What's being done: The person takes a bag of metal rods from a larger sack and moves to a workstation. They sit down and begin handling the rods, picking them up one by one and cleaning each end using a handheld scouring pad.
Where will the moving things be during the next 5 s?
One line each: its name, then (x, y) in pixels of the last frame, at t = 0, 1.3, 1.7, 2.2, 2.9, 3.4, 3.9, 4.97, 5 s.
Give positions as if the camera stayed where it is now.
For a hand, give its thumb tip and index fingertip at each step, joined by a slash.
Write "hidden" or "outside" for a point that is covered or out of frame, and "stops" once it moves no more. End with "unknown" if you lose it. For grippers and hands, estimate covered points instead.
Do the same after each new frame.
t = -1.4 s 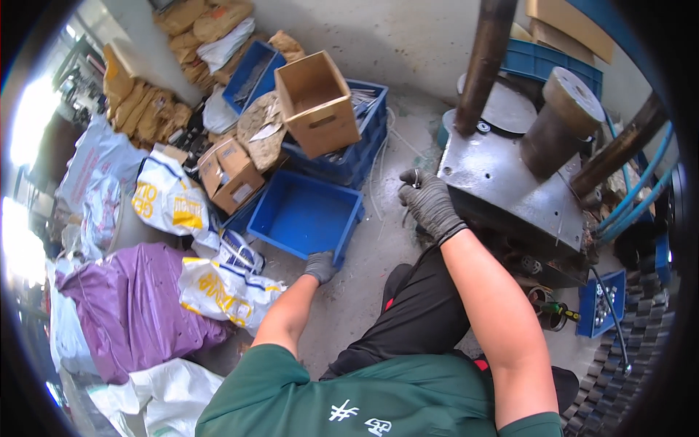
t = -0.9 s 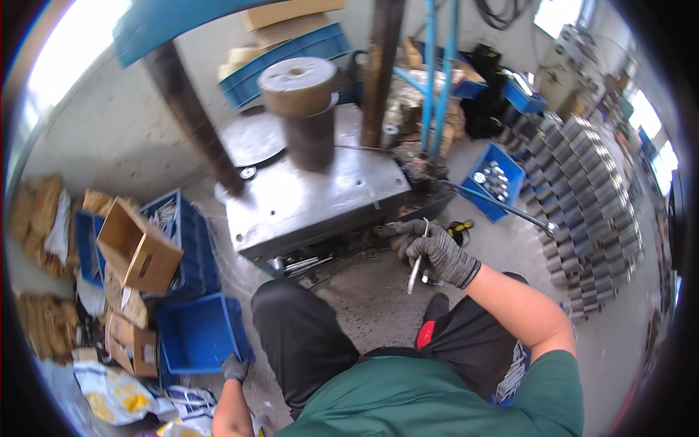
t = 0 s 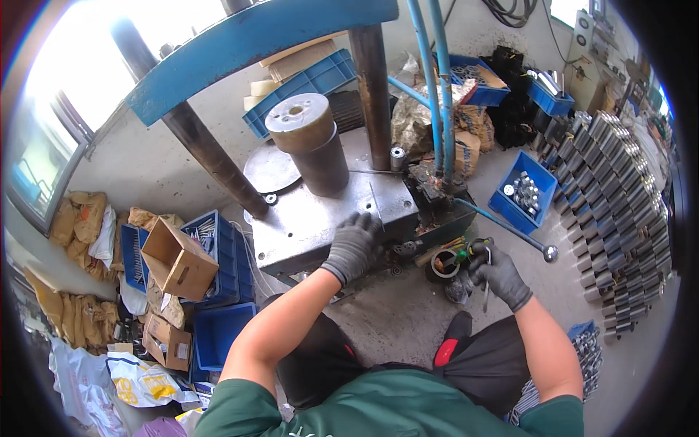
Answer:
metal circlip pliers: (486, 273) hidden hidden hidden hidden (381, 192) stops
round tin of retaining rings: (458, 294) (458, 294) (458, 295) (435, 304) (426, 304) (426, 304) (426, 304) hidden hidden
small clear plastic bag of parts: (459, 284) (458, 287) (458, 291) (432, 301) (402, 270) stops
left hand: (376, 246)/(373, 219) (376, 212)/(374, 197) (380, 218)/(377, 207) (382, 216)/(376, 209) (383, 215)/(376, 206) (362, 202)/(359, 193) (327, 220)/(309, 195) (340, 292)/(340, 286) (338, 291)/(341, 285)
right hand: (480, 272)/(475, 249) (464, 290)/(475, 286) (447, 290)/(457, 281) (422, 296)/(423, 296) (417, 272)/(418, 263) (379, 184)/(375, 166) (441, 261)/(426, 257) (514, 406)/(527, 409) (514, 406)/(529, 410)

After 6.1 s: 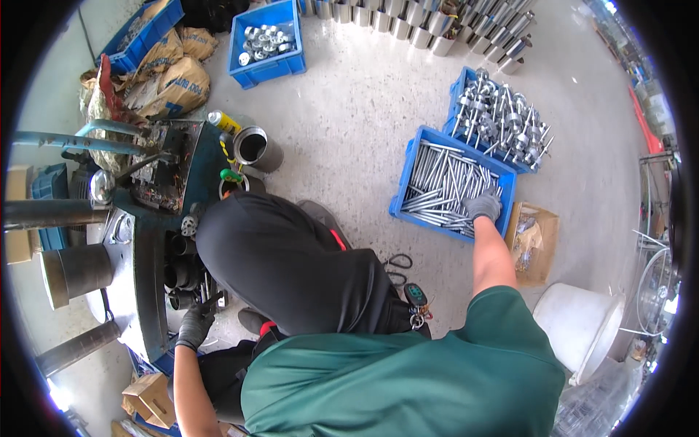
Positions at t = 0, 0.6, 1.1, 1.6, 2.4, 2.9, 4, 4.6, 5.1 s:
bunch of steel rods: hidden hidden hidden (464, 191) (491, 186) outside (97, 334) (98, 326) (99, 316)
left hand: (212, 317)/(209, 308) (215, 311)/(219, 299) (218, 311)/(219, 299) (216, 311)/(218, 300) (188, 292)/(185, 281) (146, 273)/(141, 263) (103, 303)/(96, 294) (109, 293)/(101, 292) (116, 287)/(108, 289)
right hand: (466, 201)/(496, 187) (464, 203)/(485, 195) (468, 200)/(484, 195) (464, 194)/(479, 184) (506, 173)/(503, 170) (345, 416)/(277, 312) (97, 319)/(85, 304) (81, 292)/(84, 295) (95, 290)/(91, 281)

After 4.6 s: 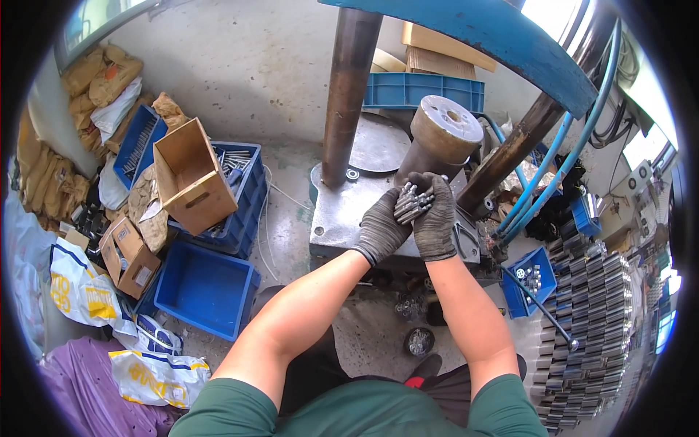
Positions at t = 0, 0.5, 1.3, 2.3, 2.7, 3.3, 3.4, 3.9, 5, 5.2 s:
bunch of steel rods: (413, 203) (409, 199) (419, 210) (398, 220) stops
single steel rod: hidden hidden hidden hidden hidden (337, 219) (336, 214) (349, 210) (336, 209) (343, 209)
left hand: (417, 211)/(412, 191) (412, 215)/(402, 194) (420, 221)/(413, 206) (383, 204)/(371, 181) (377, 209)/(370, 187) (344, 198)/(341, 184) (338, 198)/(337, 182) (344, 207)/(339, 184) (344, 202)/(342, 181) (352, 201)/(348, 181)
right hand: (437, 178)/(427, 176) (429, 195)/(424, 178) (408, 229)/(418, 210) (421, 221)/(424, 205) (469, 273)/(465, 260) (466, 291)/(458, 273) (454, 308)/(446, 298) (430, 344)/(431, 344) (381, 330)/(387, 327) (383, 334)/(385, 330)

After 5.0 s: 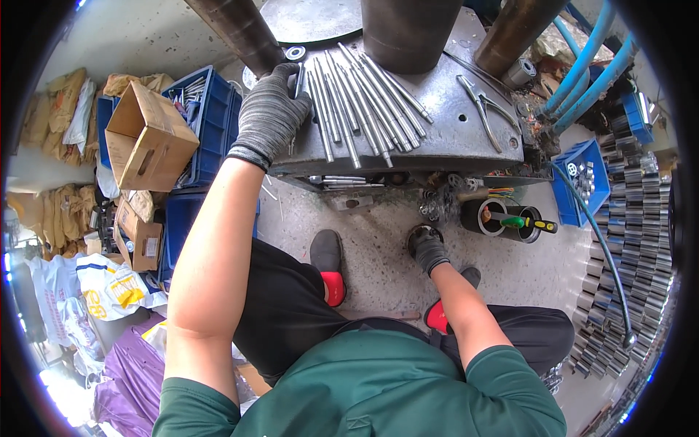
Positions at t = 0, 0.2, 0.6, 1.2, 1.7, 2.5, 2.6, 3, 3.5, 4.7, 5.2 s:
metal circlip pliers: (485, 109) (485, 109) (485, 109) (485, 109) (485, 109) (485, 109) (485, 109) (485, 109) (486, 106) (593, 166) (538, 167)
single steel rod: (296, 106) (305, 104) (304, 107) (317, 95) (305, 75) (341, 59) (344, 63) (343, 78) (318, 78) (461, 171) (446, 150)
handful of small retaining rings: hidden hidden hidden (449, 248) (487, 121) (450, 106) stops
left hand: (303, 93)/(295, 67) (313, 89)/(304, 64) (314, 88)/(304, 63) (322, 82)/(302, 57) (312, 60)/(319, 59) (336, 47)/(320, 23) (341, 44)/(339, 25) (343, 55)/(333, 32) (356, 70)/(373, 70) (460, 170)/(466, 157) (497, 162)/(478, 165)
right hand: (413, 235)/(421, 230) (416, 239)/(419, 234) (430, 244)/(429, 235) (448, 248)/(450, 237) (489, 133)/(487, 115) (502, 91)/(499, 80) (497, 91)/(494, 81) (477, 86)/(477, 75) (485, 87)/(486, 70) (603, 160)/(585, 139) (539, 170)/(512, 163)

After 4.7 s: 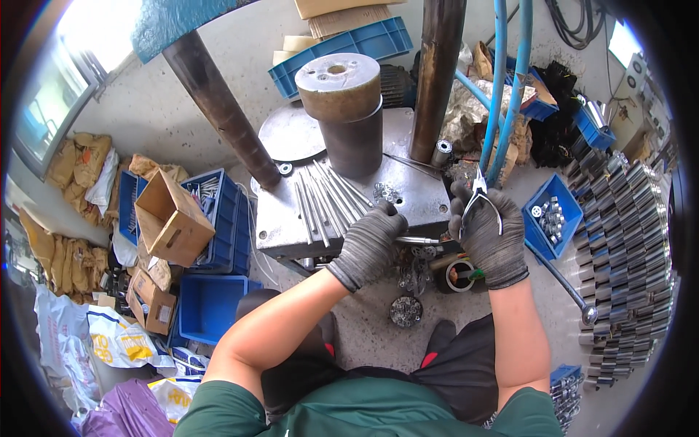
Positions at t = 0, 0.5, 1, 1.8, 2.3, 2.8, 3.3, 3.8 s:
metal circlip pliers: (479, 199) (428, 217) (402, 217) (393, 232) (387, 233) (389, 231) (421, 217) (409, 244)
single steel rod: (398, 238) (369, 223) (353, 213) (361, 218) (360, 218) (358, 215) (366, 216) (375, 231)
left hand: (396, 237)/(399, 227) (400, 222)/(395, 228) (382, 210)/(373, 204) (378, 208)/(381, 218) (379, 211)/(381, 212) (378, 211)/(379, 216) (369, 219)/(375, 204) (381, 241)/(389, 211)
right hand: (497, 189)/(476, 182) (442, 219)/(425, 221) (438, 234)/(418, 216) (445, 251)/(417, 216) (438, 253)/(412, 218) (437, 249)/(414, 215) (436, 246)/(433, 209) (427, 264)/(417, 233)

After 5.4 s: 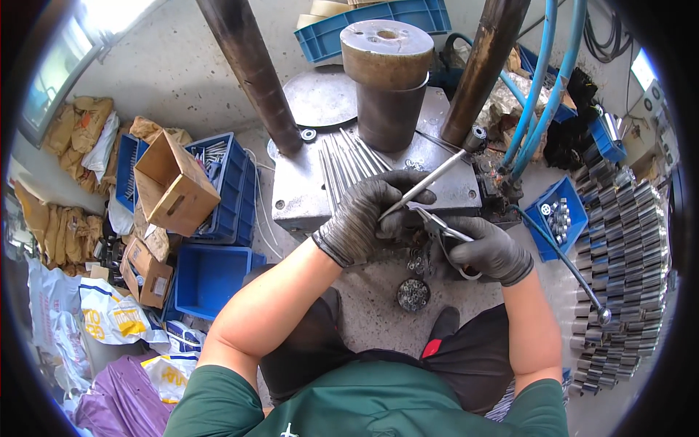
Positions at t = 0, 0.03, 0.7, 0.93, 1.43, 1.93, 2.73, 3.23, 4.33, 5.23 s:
metal circlip pliers: (439, 228) (443, 231) (422, 174) (445, 172) (462, 203) (471, 203) (475, 204) (474, 223) (554, 215) (558, 226)
single steel rod: (421, 187) (419, 183) (372, 162) (363, 159) (380, 165) (421, 199) (383, 166) (438, 240) (526, 236) (527, 239)
left hand: (399, 193)/(424, 180) (397, 190)/(421, 178) (377, 170)/(391, 153) (376, 168)/(382, 147) (395, 173)/(396, 161) (439, 205)/(436, 206) (393, 169)/(402, 170) (428, 249)/(434, 244) (295, 314)/(292, 310) (290, 309)/(289, 304)
right hand: (456, 258)/(430, 226) (463, 257)/(429, 228) (433, 183)/(426, 159) (448, 185)/(448, 168) (449, 207)/(452, 199) (448, 207)/(454, 192) (457, 199)/(460, 191) (457, 229)/(455, 208) (546, 229)/(539, 201) (547, 236)/(546, 208)

